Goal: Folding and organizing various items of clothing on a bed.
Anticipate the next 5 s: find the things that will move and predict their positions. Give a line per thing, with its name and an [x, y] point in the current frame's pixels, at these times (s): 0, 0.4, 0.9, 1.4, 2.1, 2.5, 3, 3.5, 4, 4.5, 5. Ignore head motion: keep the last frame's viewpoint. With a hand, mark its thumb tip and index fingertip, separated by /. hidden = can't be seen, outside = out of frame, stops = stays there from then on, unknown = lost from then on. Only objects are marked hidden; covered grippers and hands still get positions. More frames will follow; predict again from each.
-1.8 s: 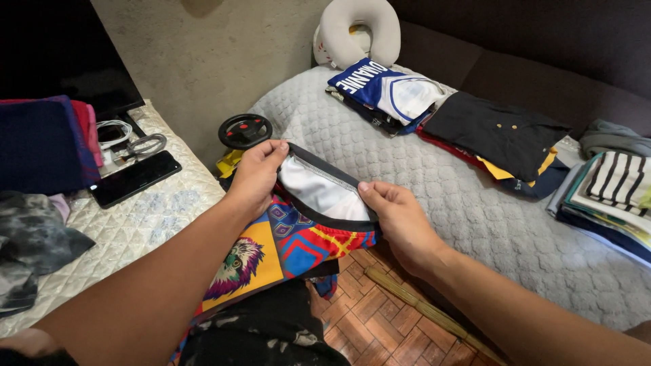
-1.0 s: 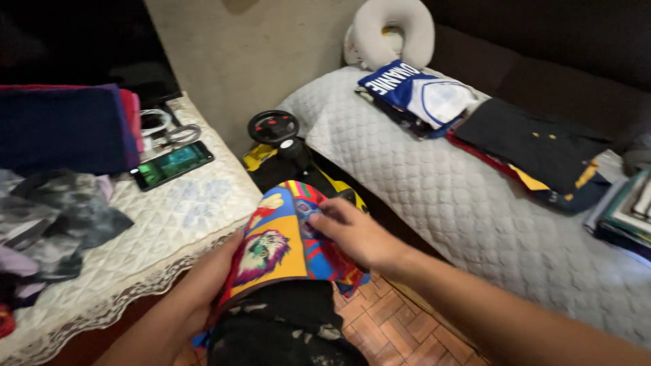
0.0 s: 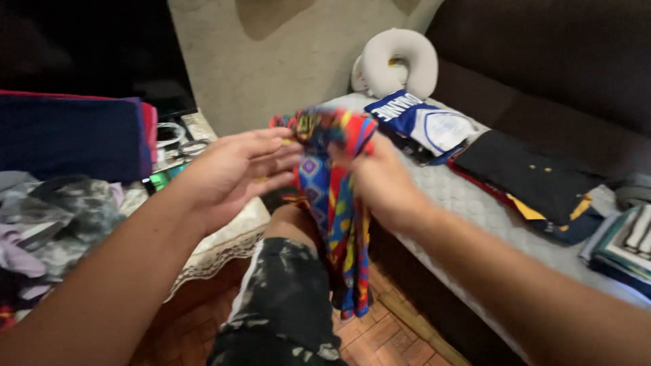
colorful patterned shirt: [334, 188] [372, 168] [354, 128] [287, 224] [286, 275] [279, 280] [267, 251] [312, 251] [329, 247] [353, 251] [344, 185]
left hand: [280, 133]/[297, 137] [324, 113]/[338, 122] [313, 1]/[330, 28] [293, 105]/[297, 104] [240, 250]/[267, 271] [232, 262]/[239, 273] [206, 219]/[207, 220] [296, 235]/[284, 220] [272, 227]/[287, 246] [335, 227]/[313, 202] [327, 132]/[359, 151]
right hand: [331, 145]/[323, 130] [404, 79]/[371, 94] [473, 23]/[441, 24] [384, 151]/[379, 154] [339, 235]/[340, 241] [293, 215]/[306, 213] [297, 194]/[308, 197] [348, 232]/[329, 266] [380, 203]/[369, 220] [390, 209]/[379, 223] [372, 76]/[356, 96]

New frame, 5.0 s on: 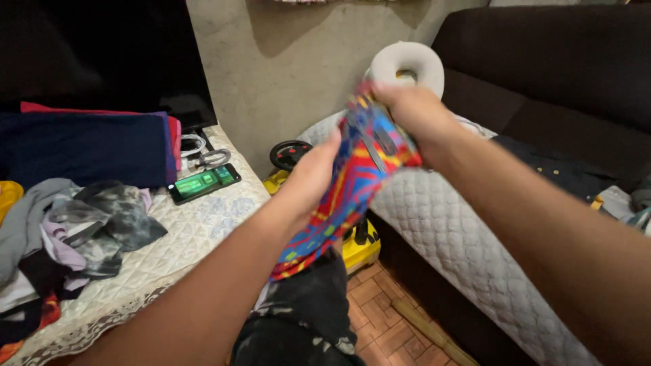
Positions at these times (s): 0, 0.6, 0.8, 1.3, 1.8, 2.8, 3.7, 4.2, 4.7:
colorful patterned shirt: [351, 181] [393, 189] [374, 193] [369, 116] [334, 108] [220, 222] [205, 239] [217, 242] [217, 242]
left hand: [335, 133]/[365, 151] [327, 103]/[368, 100] [338, 97]/[398, 115] [336, 72]/[373, 58] [259, 72]/[300, 51] [133, 255]/[134, 246] [118, 283]/[118, 268] outside outside
right hand: [375, 83]/[361, 101] [386, 130]/[379, 115] [385, 161]/[375, 138] [437, 119]/[376, 134] [400, 145]/[377, 151] [258, 169]/[272, 177] [226, 234]/[230, 223] outside outside

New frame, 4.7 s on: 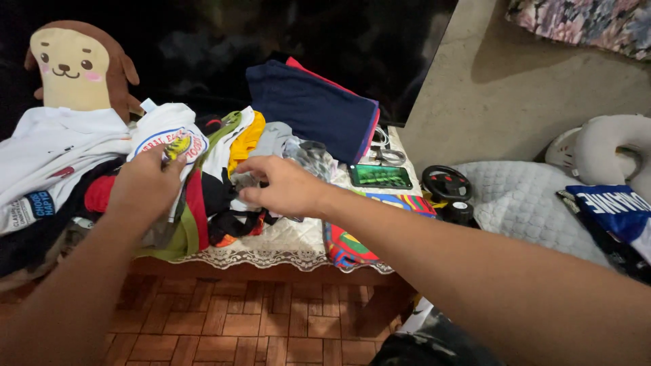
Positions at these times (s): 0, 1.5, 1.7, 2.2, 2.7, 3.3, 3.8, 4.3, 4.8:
white T-shirt with school logo: [168, 139] outside outside [640, 221] [645, 208] outside outside outside outside
left hand: [184, 158]/[169, 151] outside outside outside outside outside outside outside outside
right hand: [243, 197]/[237, 167] outside outside outside/[650, 161] outside outside outside outside outside

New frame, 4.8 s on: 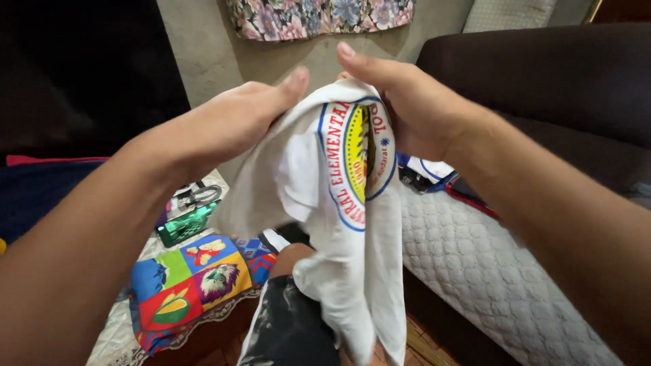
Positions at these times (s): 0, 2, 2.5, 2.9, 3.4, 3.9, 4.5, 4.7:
white T-shirt with school logo: [331, 198] [257, 126] [281, 163] [258, 135] [270, 328] [278, 308] [278, 294] [277, 297]
right hand: [347, 54]/[325, 113] [463, 55]/[457, 57] [458, 70]/[457, 72] [508, 112]/[500, 118] [534, 348]/[532, 358] [477, 296]/[477, 305] [438, 290]/[434, 291] [435, 293]/[429, 290]

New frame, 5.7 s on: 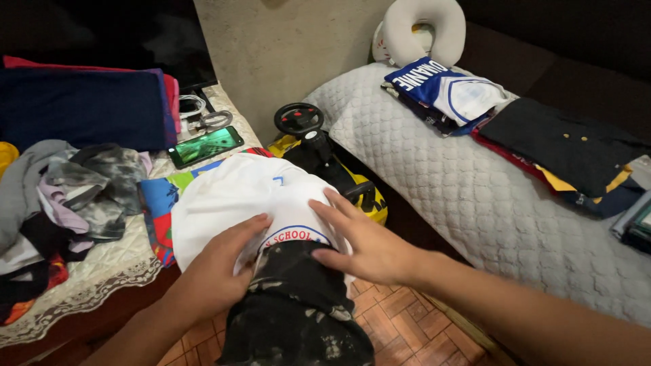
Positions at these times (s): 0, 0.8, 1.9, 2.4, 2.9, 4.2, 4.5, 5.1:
white T-shirt with school logo: [270, 208] [281, 191] [305, 153] [296, 215] [288, 226] [270, 216] [262, 210] [284, 216]
left hand: [250, 265]/[266, 219] [185, 208]/[203, 191] [157, 114]/[176, 107] [176, 241]/[203, 217] [176, 292]/[204, 271] [207, 187]/[201, 179] [199, 248]/[208, 238] [255, 204]/[262, 203]
right hand: [317, 256]/[314, 203] [368, 199]/[355, 203] [424, 125]/[419, 125] [441, 258]/[434, 246] [410, 319]/[407, 311] [265, 170]/[268, 164] [273, 220]/[267, 216] [301, 181]/[295, 181]

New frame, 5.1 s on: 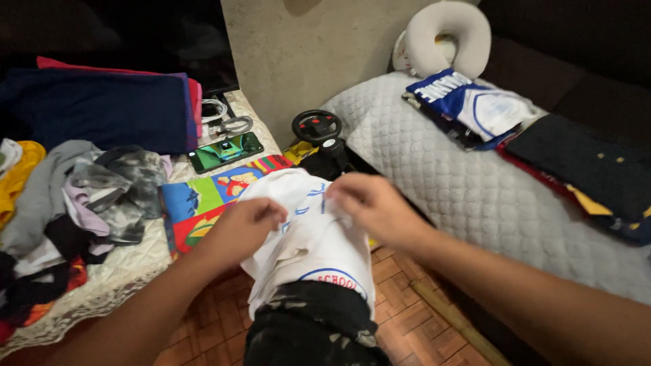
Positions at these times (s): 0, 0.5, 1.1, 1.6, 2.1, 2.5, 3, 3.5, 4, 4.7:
white T-shirt with school logo: [310, 239] [325, 235] [336, 217] [343, 223] [326, 251] [330, 254] [324, 254] [316, 248] [314, 249] [319, 269]
left hand: [279, 223]/[286, 222] [302, 184]/[284, 173] [306, 149]/[313, 156] [279, 139]/[291, 137] [236, 189]/[241, 175] [291, 221]/[290, 226] [279, 217]/[278, 225] [266, 207]/[274, 197] [261, 224]/[265, 215] [310, 208]/[314, 201]
right hand: [333, 205]/[325, 204] [362, 213]/[354, 193] [396, 204]/[394, 198] [426, 243]/[428, 243] [433, 296]/[440, 292] [410, 321]/[412, 317] [382, 251]/[381, 260] [318, 187]/[332, 198] [319, 195]/[325, 191] [311, 214]/[311, 195]

